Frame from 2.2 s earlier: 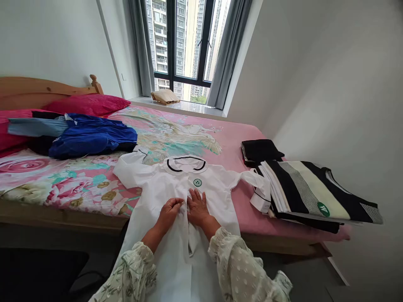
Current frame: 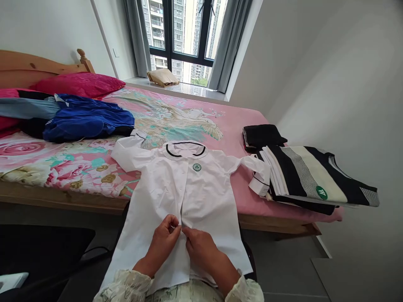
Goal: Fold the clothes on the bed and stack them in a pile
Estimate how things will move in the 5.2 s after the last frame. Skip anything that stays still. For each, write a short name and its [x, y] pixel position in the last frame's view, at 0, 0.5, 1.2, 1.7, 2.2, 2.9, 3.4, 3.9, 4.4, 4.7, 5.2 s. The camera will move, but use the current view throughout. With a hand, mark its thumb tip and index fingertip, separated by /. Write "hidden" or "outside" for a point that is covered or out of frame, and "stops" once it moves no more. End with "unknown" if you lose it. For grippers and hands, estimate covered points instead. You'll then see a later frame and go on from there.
left hand: [181, 226]/[177, 228] [180, 224]/[180, 220] [178, 219]/[180, 214] [178, 218]/[183, 215] [178, 220]/[184, 218] [180, 214]/[182, 215] stops
right hand: [189, 240]/[180, 238] [185, 242]/[177, 244] [190, 215]/[187, 213] [188, 215]/[187, 216] [188, 216]/[187, 218] [188, 214]/[186, 217] [188, 214]/[185, 216] [182, 208]/[184, 218] [185, 213]/[187, 217] stops

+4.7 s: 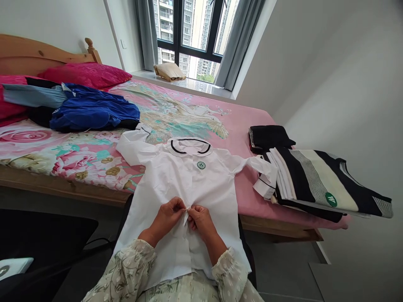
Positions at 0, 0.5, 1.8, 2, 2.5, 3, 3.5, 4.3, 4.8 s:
white shirt with black-trimmed collar: [188, 202] [188, 202] [188, 204] [188, 203] [188, 202] [186, 194] [185, 194] [188, 200] [188, 200]
left hand: [184, 210]/[184, 210] [183, 210]/[186, 209] [185, 187]/[185, 180] [187, 187]/[189, 179] [185, 183]/[189, 176] [188, 181]/[189, 175] [189, 182]/[191, 174] stops
right hand: [189, 210]/[191, 215] [188, 209]/[191, 215] [190, 187]/[188, 188] [191, 187]/[190, 187] [192, 186]/[189, 187] [190, 183]/[188, 182] [188, 179]/[190, 180] [191, 183]/[193, 181] [191, 183]/[193, 182]

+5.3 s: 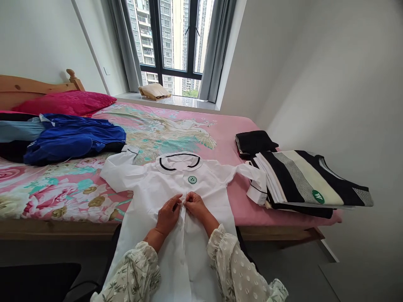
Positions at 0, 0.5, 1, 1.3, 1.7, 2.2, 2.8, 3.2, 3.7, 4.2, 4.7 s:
white shirt with black-trimmed collar: [183, 221] [183, 221] [183, 217] [182, 216] stops
left hand: [178, 205]/[181, 195] [179, 204]/[180, 196] [180, 182]/[177, 178] [180, 185]/[177, 181] [177, 186]/[175, 182] [179, 186]/[179, 180] stops
right hand: [184, 202]/[187, 201] [186, 199]/[186, 198] [186, 189]/[181, 189] [185, 188]/[179, 183] [183, 188]/[182, 189] [184, 186]/[182, 187] [181, 183]/[179, 184] [181, 185]/[180, 187] [180, 184]/[183, 185] stops

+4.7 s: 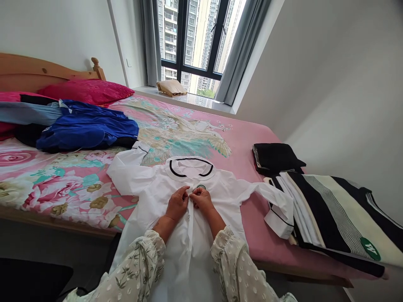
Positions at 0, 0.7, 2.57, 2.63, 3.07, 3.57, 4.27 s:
white shirt with black-trimmed collar: [190, 231] [187, 226] [187, 227] [187, 226] [189, 217] [190, 210] [189, 209]
left hand: [186, 197]/[190, 188] [189, 195]/[191, 187] [127, 179]/[124, 178] [120, 176]/[119, 174] [154, 166]/[156, 163] [168, 156]/[167, 157] [170, 145]/[167, 150]
right hand: [191, 195]/[195, 194] [193, 194]/[197, 193] [226, 194]/[225, 188] [229, 190]/[228, 185] [224, 172]/[221, 169] [214, 163]/[213, 161] [217, 151]/[220, 152]

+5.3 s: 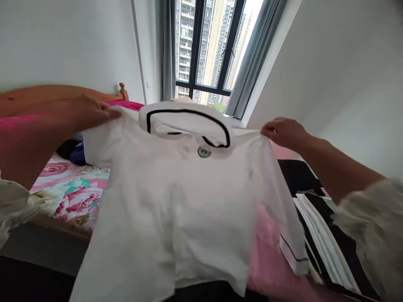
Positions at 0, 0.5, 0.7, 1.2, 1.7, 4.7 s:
white shirt with black-trimmed collar: [179, 206] [187, 162] [196, 220] [202, 231] [204, 241] [175, 205]
right hand: [266, 126]/[268, 129] [282, 120]/[280, 119] [283, 154]/[283, 152] outside/[280, 301] outside [189, 130]/[190, 133]

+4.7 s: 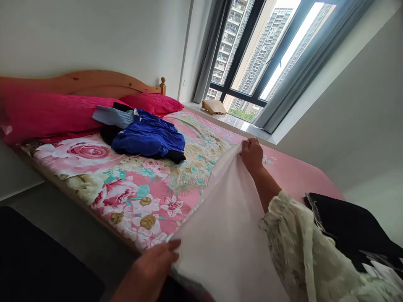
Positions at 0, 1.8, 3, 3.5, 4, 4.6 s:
white shirt with black-trimmed collar: [230, 235] [244, 259] [249, 275] [248, 283] outside outside
left hand: [169, 265]/[179, 261] [147, 270]/[148, 256] outside outside/[193, 295] outside/[163, 289] outside
right hand: [247, 142]/[246, 144] outside outside unknown

